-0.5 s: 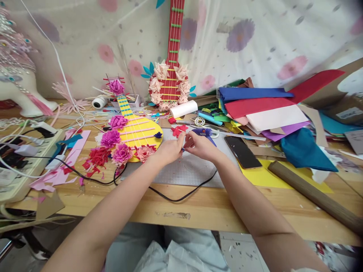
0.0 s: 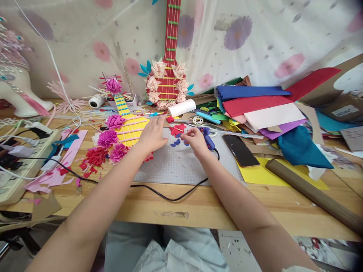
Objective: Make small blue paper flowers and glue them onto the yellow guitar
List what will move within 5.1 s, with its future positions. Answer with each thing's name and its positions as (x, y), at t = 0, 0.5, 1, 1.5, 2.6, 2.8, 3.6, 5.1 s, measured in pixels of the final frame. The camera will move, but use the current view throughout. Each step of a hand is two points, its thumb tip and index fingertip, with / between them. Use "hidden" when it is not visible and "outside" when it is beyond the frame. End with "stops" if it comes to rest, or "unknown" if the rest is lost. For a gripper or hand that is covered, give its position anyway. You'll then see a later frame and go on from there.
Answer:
small blue paper petal: (181, 137) (163, 135) (162, 135) hidden (157, 134) hidden hidden hidden
left hand: (167, 139)/(168, 118) (158, 133)/(156, 114) (157, 133)/(155, 115) (157, 133)/(155, 116) (153, 121)/(149, 106) (163, 123)/(165, 111) (173, 147)/(174, 146) (174, 146)/(174, 142)
right hand: (180, 136)/(187, 134) (165, 135)/(171, 134) (162, 135)/(168, 133) unknown

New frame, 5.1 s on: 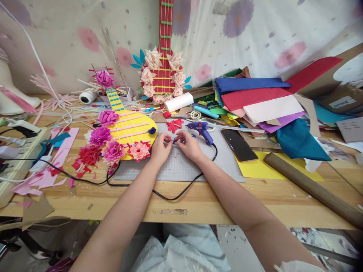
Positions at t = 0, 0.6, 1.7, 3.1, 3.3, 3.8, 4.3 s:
blue hot glue gun: (200, 128) (200, 128) (200, 128) (200, 128) (200, 128) (193, 134) (192, 135)
right hand: (176, 143)/(176, 136) (177, 143)/(175, 136) (179, 139)/(181, 135) (204, 137)/(213, 137) (196, 134)/(201, 133) (189, 140)/(192, 142) (188, 141)/(190, 141)

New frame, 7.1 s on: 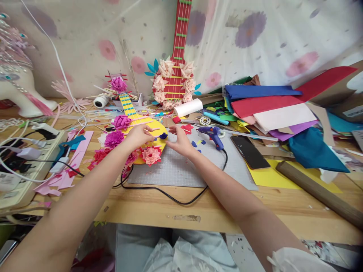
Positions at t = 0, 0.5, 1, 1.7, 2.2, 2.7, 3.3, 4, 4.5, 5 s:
small blue paper petal: (155, 139) (148, 129) (151, 136) (154, 137) (167, 136) (168, 144) (170, 142) (189, 129) (176, 128) (168, 132)
left hand: (156, 140)/(153, 132) (150, 130)/(144, 124) (152, 137)/(147, 131) (154, 138)/(150, 132) (165, 138)/(167, 131) (166, 142)/(173, 132) (166, 143)/(179, 122) (153, 129)/(153, 132) (170, 140)/(172, 137) (163, 138)/(165, 138)
right hand: (166, 141)/(168, 129) (161, 140)/(151, 130) (198, 112)/(197, 111) (187, 141)/(188, 136) (181, 144)/(184, 139) (177, 143)/(178, 139) (170, 144)/(174, 132) (188, 129)/(196, 126) (176, 129)/(183, 126) (168, 133)/(174, 131)

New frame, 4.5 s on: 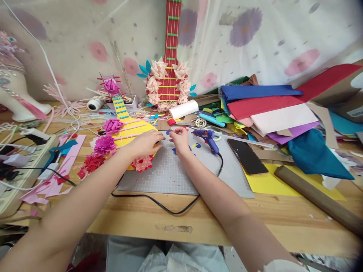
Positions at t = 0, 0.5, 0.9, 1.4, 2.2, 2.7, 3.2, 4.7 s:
small blue paper petal: (168, 132) (160, 136) (159, 138) (157, 139) (157, 139) (156, 140) hidden hidden
left hand: (162, 144)/(165, 141) (155, 142)/(158, 143) (154, 142)/(157, 143) (154, 142)/(157, 142) (153, 141)/(155, 142) (152, 126)/(156, 124) (178, 152)/(184, 148) (177, 151)/(175, 144)
right hand: (169, 133)/(176, 129) (161, 137)/(168, 135) (160, 138)/(166, 136) (159, 140)/(165, 136) (160, 142)/(162, 135) (169, 136)/(172, 129) (187, 151)/(187, 148) (185, 150)/(185, 144)

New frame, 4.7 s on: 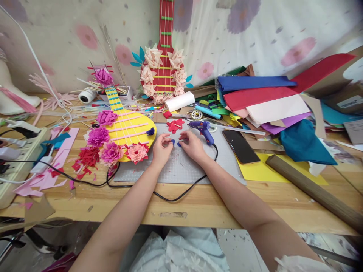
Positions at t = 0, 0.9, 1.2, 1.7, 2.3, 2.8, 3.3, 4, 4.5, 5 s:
blue hot glue gun: (202, 127) (202, 127) (202, 127) (202, 127) (202, 127) (205, 124) (193, 137) (192, 138) stops
small blue paper petal: (179, 144) (179, 145) (180, 144) (173, 150) stops
right hand: (181, 142)/(180, 136) (177, 139)/(181, 134) (178, 139)/(182, 134) (183, 137)/(184, 136) (199, 134)/(205, 131) (200, 131)/(199, 134) (188, 143)/(189, 142) (187, 143)/(187, 142) stops

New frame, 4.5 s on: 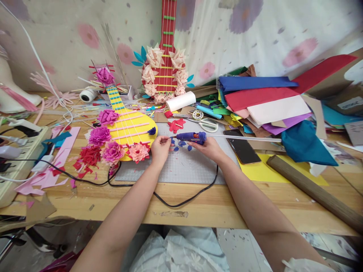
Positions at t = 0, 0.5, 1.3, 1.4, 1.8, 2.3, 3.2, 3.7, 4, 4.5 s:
blue hot glue gun: (192, 138) (192, 138) (202, 127) stops
small blue paper petal: (172, 141) (172, 141) (171, 131) (164, 124) (142, 122) (141, 128) (151, 133) stops
left hand: (171, 138)/(169, 139) (170, 138)/(169, 139) (171, 130)/(167, 130) (165, 124)/(161, 125) (143, 123)/(139, 123) (141, 129)/(136, 123) (148, 134)/(144, 128) (150, 133)/(145, 129) (149, 129)/(145, 129) (147, 130)/(143, 127)
right hand: (188, 143)/(188, 141) (188, 144)/(186, 140) (198, 130)/(203, 132) (198, 131)/(204, 131) (196, 143)/(203, 140) (150, 136)/(149, 121) (152, 131)/(156, 122) (152, 131)/(155, 122) (153, 132)/(157, 122) (154, 136)/(152, 121)

